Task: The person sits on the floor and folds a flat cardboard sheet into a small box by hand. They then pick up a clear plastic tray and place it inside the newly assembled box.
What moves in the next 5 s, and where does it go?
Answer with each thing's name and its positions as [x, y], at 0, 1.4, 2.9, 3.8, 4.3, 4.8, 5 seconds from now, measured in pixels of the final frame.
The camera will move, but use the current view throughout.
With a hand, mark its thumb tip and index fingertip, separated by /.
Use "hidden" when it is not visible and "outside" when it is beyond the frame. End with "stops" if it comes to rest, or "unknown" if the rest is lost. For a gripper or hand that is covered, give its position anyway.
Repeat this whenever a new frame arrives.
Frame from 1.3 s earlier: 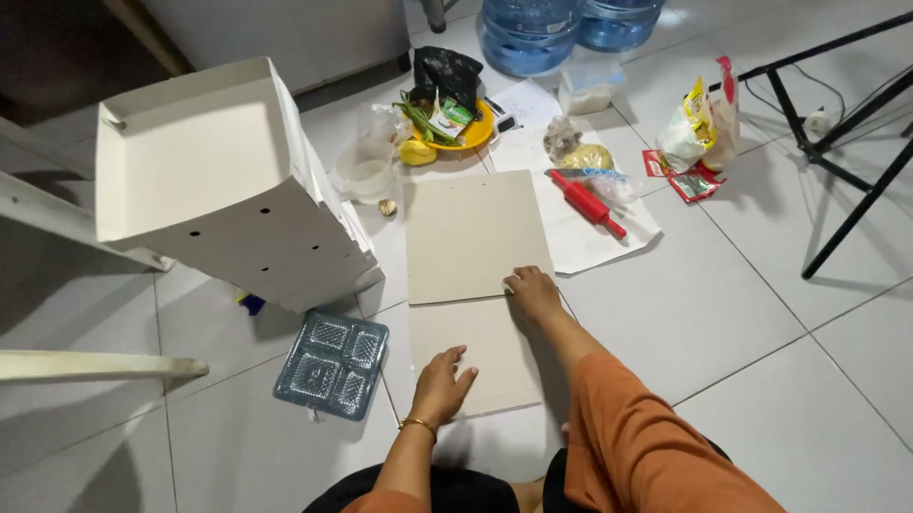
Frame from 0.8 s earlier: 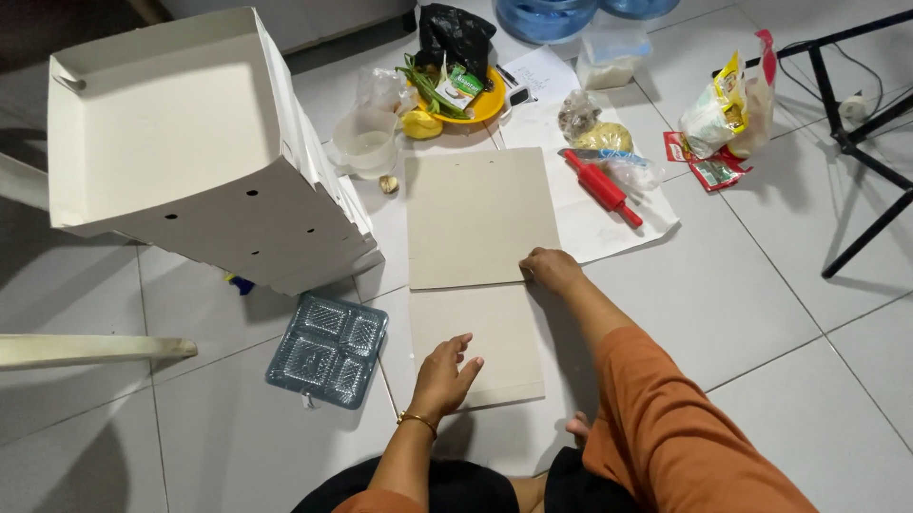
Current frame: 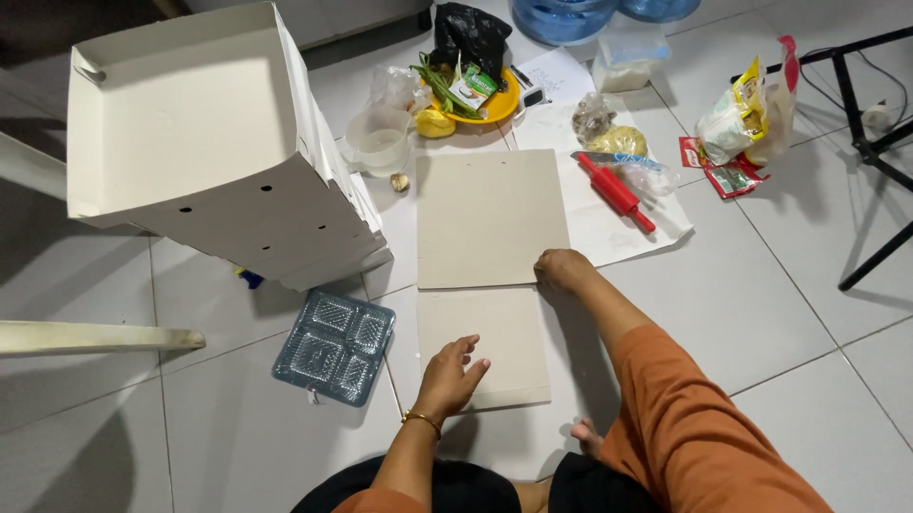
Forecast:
flat cardboard box sheet: [491, 219] [494, 332] [468, 299] [469, 300] [469, 296] [473, 301] [486, 278]
left hand: [485, 362]/[475, 339] [460, 380]/[465, 379] [454, 362]/[441, 334] [486, 408]/[475, 359] [463, 417]/[446, 364] [469, 404]/[451, 361] [509, 333]/[470, 304]
right hand: [546, 282]/[539, 273] [523, 382]/[514, 379] [504, 348]/[513, 300] [472, 394]/[481, 349] [511, 355]/[535, 322] [538, 317]/[547, 310] [551, 315]/[558, 319]

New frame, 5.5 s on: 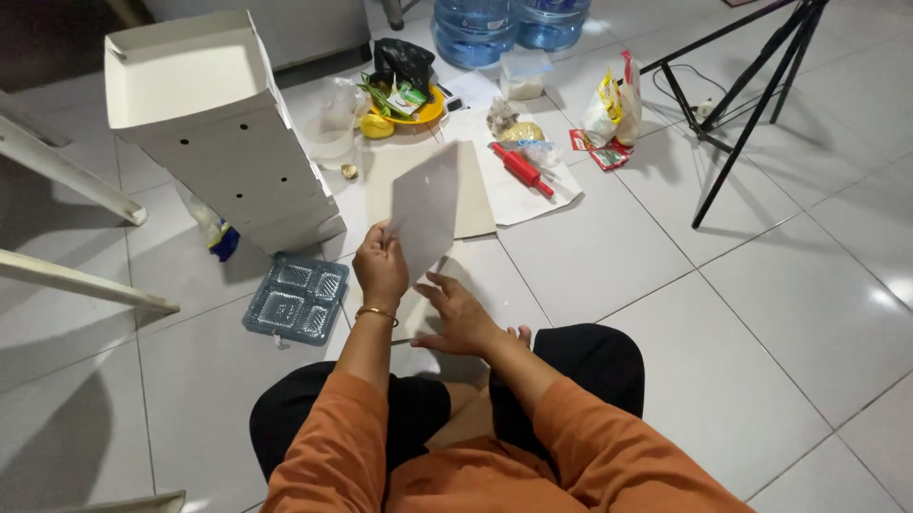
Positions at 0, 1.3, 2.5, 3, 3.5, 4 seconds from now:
flat cardboard box sheet: [424, 217] [428, 275] [429, 261] [426, 259] stops
left hand: [391, 237]/[395, 223] [420, 327]/[429, 309] [416, 302]/[414, 278] [426, 313]/[404, 289] [414, 313]/[395, 287] [430, 305]/[410, 261]
right hand: [411, 341]/[418, 285] [446, 320]/[438, 311] [439, 287]/[436, 269] [425, 316]/[436, 286] [435, 303]/[459, 274] [460, 275]/[501, 257]

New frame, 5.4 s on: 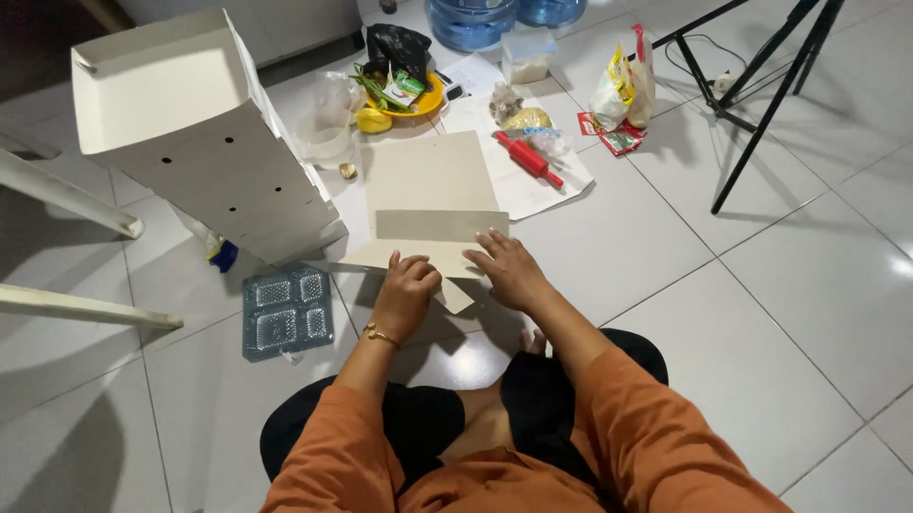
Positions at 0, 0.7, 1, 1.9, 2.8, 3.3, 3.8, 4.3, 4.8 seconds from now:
flat cardboard box sheet: [435, 252] [445, 201] [430, 258] [437, 254] [440, 268] stops
left hand: [431, 281]/[435, 285] [400, 307]/[403, 266] [436, 341]/[433, 302] [431, 300]/[405, 275] [458, 328]/[460, 306] [454, 340]/[435, 304] [424, 321]/[402, 295] [426, 314]/[401, 295] [426, 311]/[395, 290]
right hand: [497, 288]/[469, 253] [470, 260]/[464, 252] [457, 310]/[449, 304] [472, 294]/[477, 267] [466, 290]/[474, 274] [453, 331]/[461, 296] [484, 296]/[487, 289] [471, 296]/[489, 280] [468, 296]/[490, 276]

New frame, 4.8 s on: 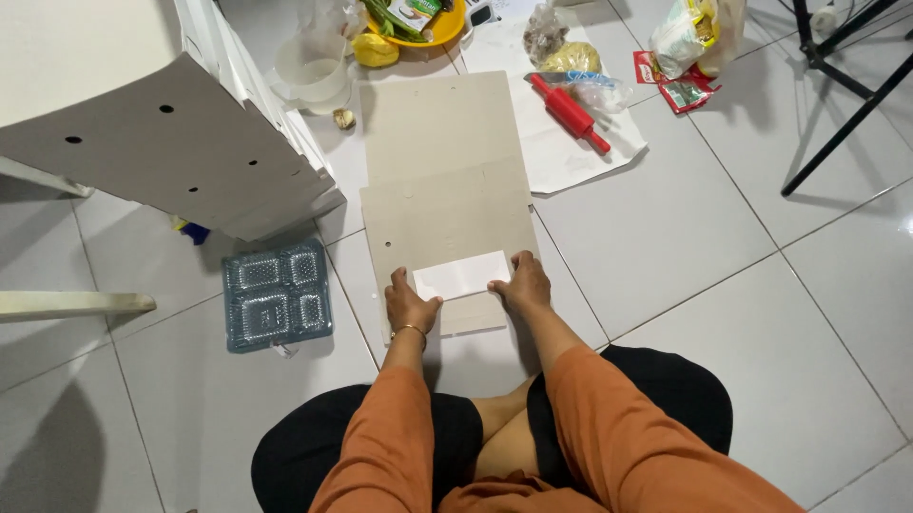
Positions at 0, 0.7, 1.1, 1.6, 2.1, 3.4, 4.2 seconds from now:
flat cardboard box sheet: [452, 248] [453, 244] [455, 244] [455, 244] [449, 242] [488, 256] [442, 258]
left hand: [440, 300]/[403, 272] [439, 298]/[393, 264] [435, 300]/[394, 264] [433, 302]/[395, 265] [432, 297]/[392, 270] [420, 275]/[438, 252] [461, 357]/[436, 312]
right hand: [489, 286]/[515, 261] [452, 332]/[463, 290] [461, 326]/[475, 285] [470, 319]/[493, 276] [522, 268]/[547, 249] [598, 216]/[594, 221] [481, 276]/[480, 274]

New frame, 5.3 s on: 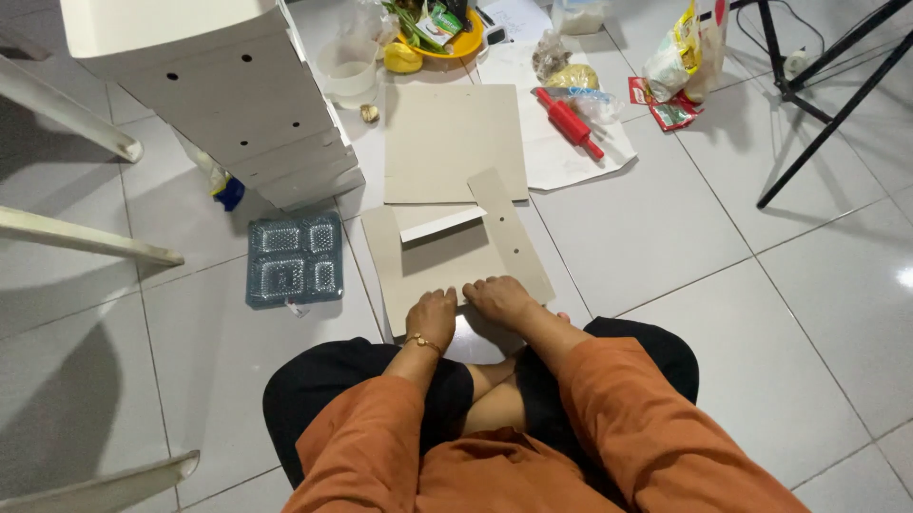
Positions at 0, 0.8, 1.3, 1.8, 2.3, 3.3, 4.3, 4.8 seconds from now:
flat cardboard box sheet: [454, 261] [446, 163] [445, 217] stops
left hand: [447, 304]/[452, 295] [434, 233]/[444, 217] [428, 274]/[431, 244] [431, 256]/[405, 237] [430, 246]/[400, 228] [447, 280]/[439, 253] stops
right hand: [474, 298]/[475, 294] [474, 227]/[464, 218] [483, 264]/[477, 257] [480, 245]/[484, 221] [476, 239]/[485, 215] [447, 274]/[445, 252] [460, 277]/[472, 246] [455, 283]/[467, 244]

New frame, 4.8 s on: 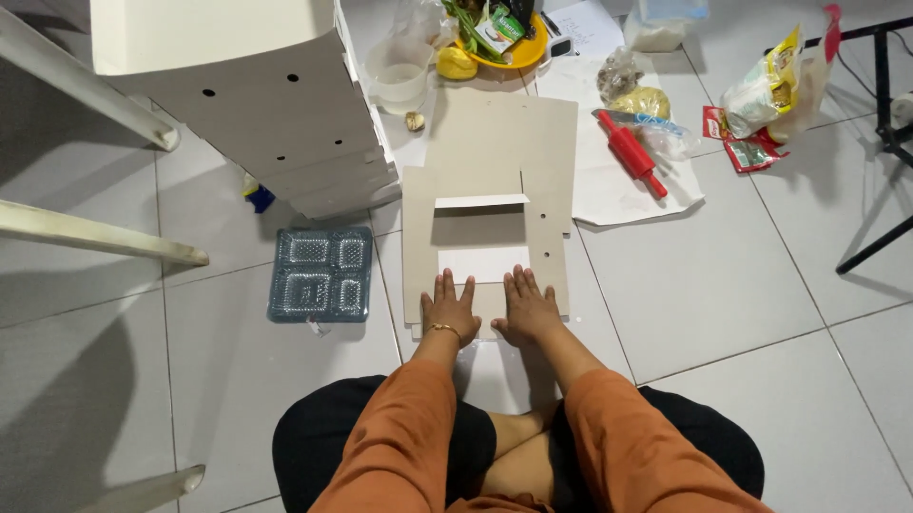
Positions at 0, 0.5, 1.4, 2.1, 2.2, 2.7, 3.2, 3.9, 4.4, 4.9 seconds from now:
flat cardboard box sheet: [484, 245] [484, 242] [486, 245] [484, 249] [485, 249] [484, 249] [485, 247] [482, 247] [482, 251] [499, 231]
left hand: [479, 318]/[471, 281] [502, 336]/[471, 283] [486, 314]/[475, 284] [495, 347]/[470, 284] [493, 350]/[471, 280] [491, 350]/[471, 279] [492, 352]/[472, 278] [494, 291]/[483, 242] [486, 272]/[483, 262] [599, 268]/[556, 227]
right hand: [489, 321]/[506, 277] [438, 266]/[443, 241] [404, 238]/[405, 195] [390, 209]/[391, 159] [394, 203]/[395, 151] [384, 184]/[389, 123] [378, 174]/[393, 115] [542, 289]/[565, 267] [548, 272]/[556, 261] [583, 266]/[579, 271]

